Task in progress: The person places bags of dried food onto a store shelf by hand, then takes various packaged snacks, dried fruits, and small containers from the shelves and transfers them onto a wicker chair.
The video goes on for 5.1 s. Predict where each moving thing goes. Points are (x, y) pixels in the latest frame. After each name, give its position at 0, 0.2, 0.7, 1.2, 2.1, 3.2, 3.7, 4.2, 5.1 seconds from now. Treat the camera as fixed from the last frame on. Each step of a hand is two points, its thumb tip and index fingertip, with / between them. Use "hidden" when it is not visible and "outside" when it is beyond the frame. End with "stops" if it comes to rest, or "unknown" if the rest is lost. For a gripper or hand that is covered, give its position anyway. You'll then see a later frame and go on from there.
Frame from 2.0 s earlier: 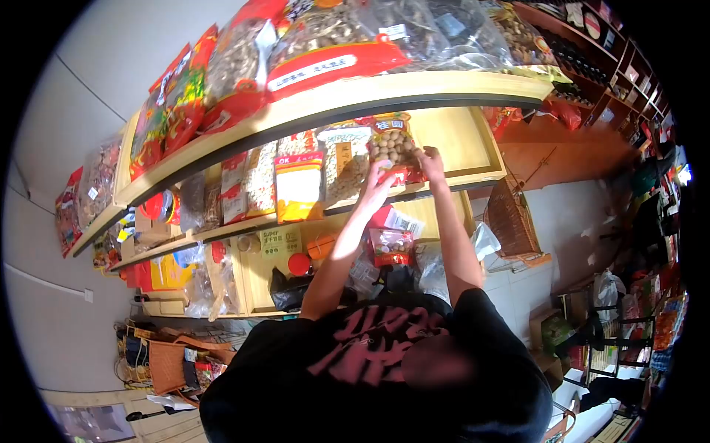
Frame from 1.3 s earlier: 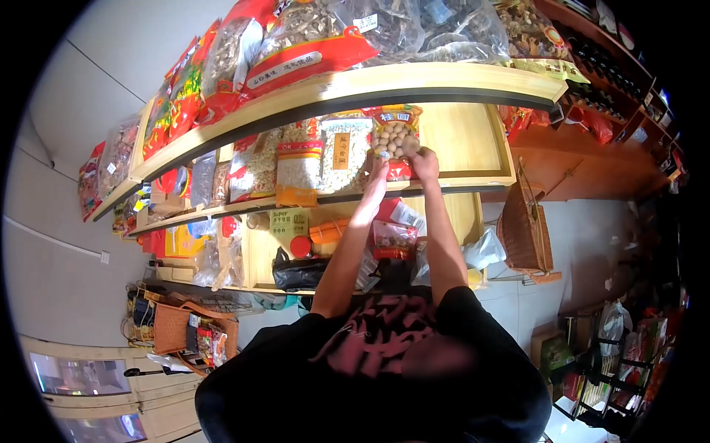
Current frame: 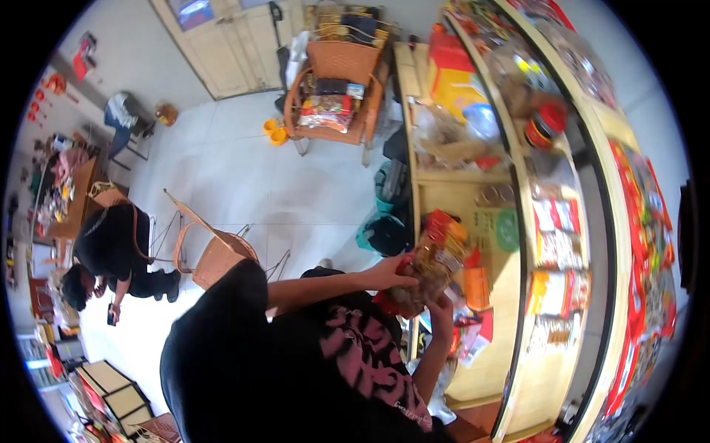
red and yellow bag of dried longans: (425, 266) (339, 201) (283, 179) (304, 108) (314, 90) (325, 98) stops
left hand: (414, 281)/(417, 260) (313, 199)/(318, 189) (258, 153)/(262, 151) (300, 80)/(302, 85) (314, 65)/(313, 68) (332, 99)/(337, 99) (339, 103)/(339, 105) (347, 105)/(346, 107) (336, 171)/(332, 172)
right hand: (427, 299)/(429, 285) (344, 217)/(342, 215) (280, 163)/(287, 166) (309, 82)/(309, 84) (318, 74)/(325, 72) (334, 145)/(335, 150) (331, 182)/(329, 186) (328, 172)/(329, 172) (309, 211)/(312, 214)

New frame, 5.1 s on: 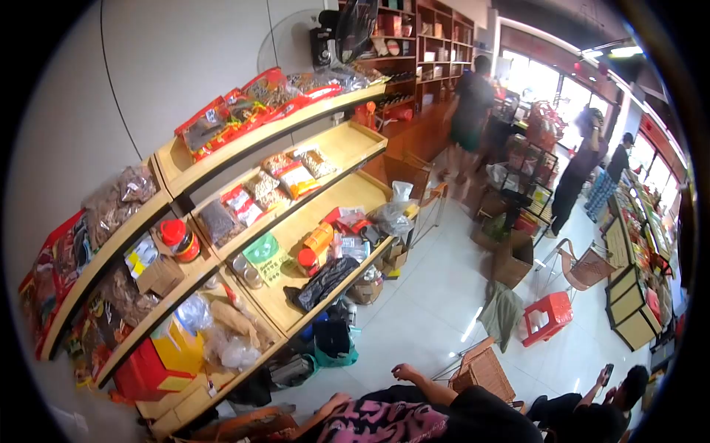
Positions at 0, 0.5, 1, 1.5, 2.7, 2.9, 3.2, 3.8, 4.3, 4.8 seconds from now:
clear bag of lotus seeds with orange label: (314, 162) (314, 162) (314, 162) (314, 162) (314, 162) (314, 162) (314, 162) (317, 157) (369, 172) (401, 217)
left hand: (345, 390)/(347, 393) (354, 362)/(353, 366) (387, 288)/(387, 288) (414, 262)/(412, 266) (349, 174)/(348, 172) (322, 165)/(319, 162) (310, 159)/(305, 158) (325, 153)/(310, 155) (378, 164)/(371, 166) (413, 201)/(407, 212)
right hand: (393, 370)/(391, 370) (428, 365)/(424, 367) (449, 328)/(447, 328) (459, 303)/(459, 306) (373, 169)/(371, 173) (350, 154)/(347, 157) (321, 152)/(322, 152) (325, 146)/(325, 147) (379, 162)/(374, 164) (408, 202)/(406, 212)

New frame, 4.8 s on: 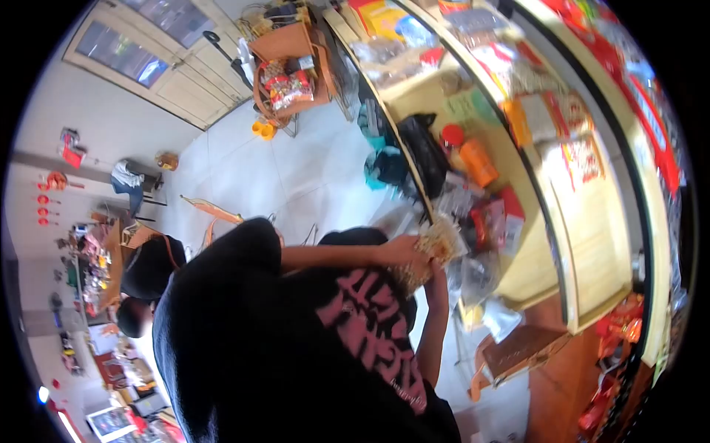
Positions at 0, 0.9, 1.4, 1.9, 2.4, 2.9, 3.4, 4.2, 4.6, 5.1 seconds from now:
clear bag of lotus seeds with orange label: (430, 250) (251, 152) (244, 128) (259, 78) (276, 75) (281, 59) (288, 64) (296, 66) stops
left hand: (424, 260)/(420, 247) (231, 148)/(240, 149) (229, 123)/(237, 124) (248, 69)/(255, 72) (267, 69)/(271, 72) (272, 55)/(269, 57) (271, 56)/(272, 56) (284, 60)/(286, 58) (288, 83)/(297, 75) (271, 74)/(261, 74)
right hand: (434, 260)/(426, 253) (241, 145)/(245, 148) (237, 118)/(240, 121) (255, 70)/(260, 72) (263, 66)/(268, 67) (274, 58)/(281, 57) (280, 59)/(291, 56) (299, 100)/(304, 104) (301, 117)/(305, 121) (309, 75)/(316, 81)

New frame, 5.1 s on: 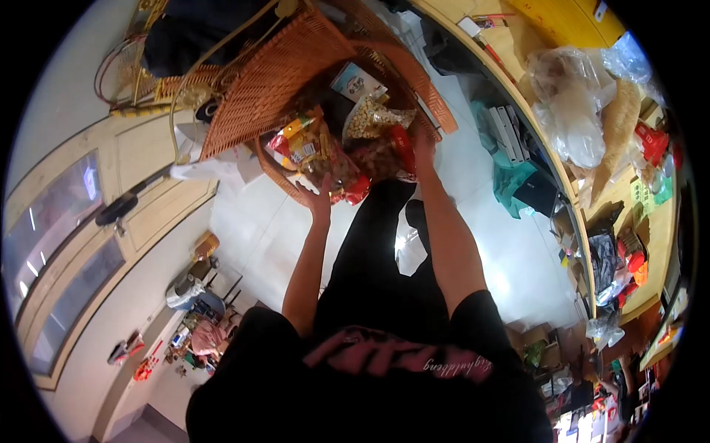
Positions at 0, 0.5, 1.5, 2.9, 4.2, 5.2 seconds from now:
red and yellow bag of dried longans: (316, 155) (314, 156) (315, 161) (599, 229) (609, 209) (609, 209)
clear bag of lotus seeds with orange label: (375, 119) (375, 119) (364, 117) (614, 280) hidden hidden
red-edged clear bag of brown dried fruit: (386, 155) (386, 155) (386, 155) (386, 155) (381, 155) (369, 155)
left hand: (329, 176)/(295, 177) (325, 161)/(306, 162) (319, 167)/(312, 169) (613, 269)/(610, 234) (389, 172)/(381, 143) (384, 161)/(372, 145)
right hand: (417, 127)/(432, 127) (412, 134)/(405, 140) (375, 123)/(382, 105) (614, 280)/(610, 280) (432, 174)/(447, 156) (410, 163)/(423, 157)

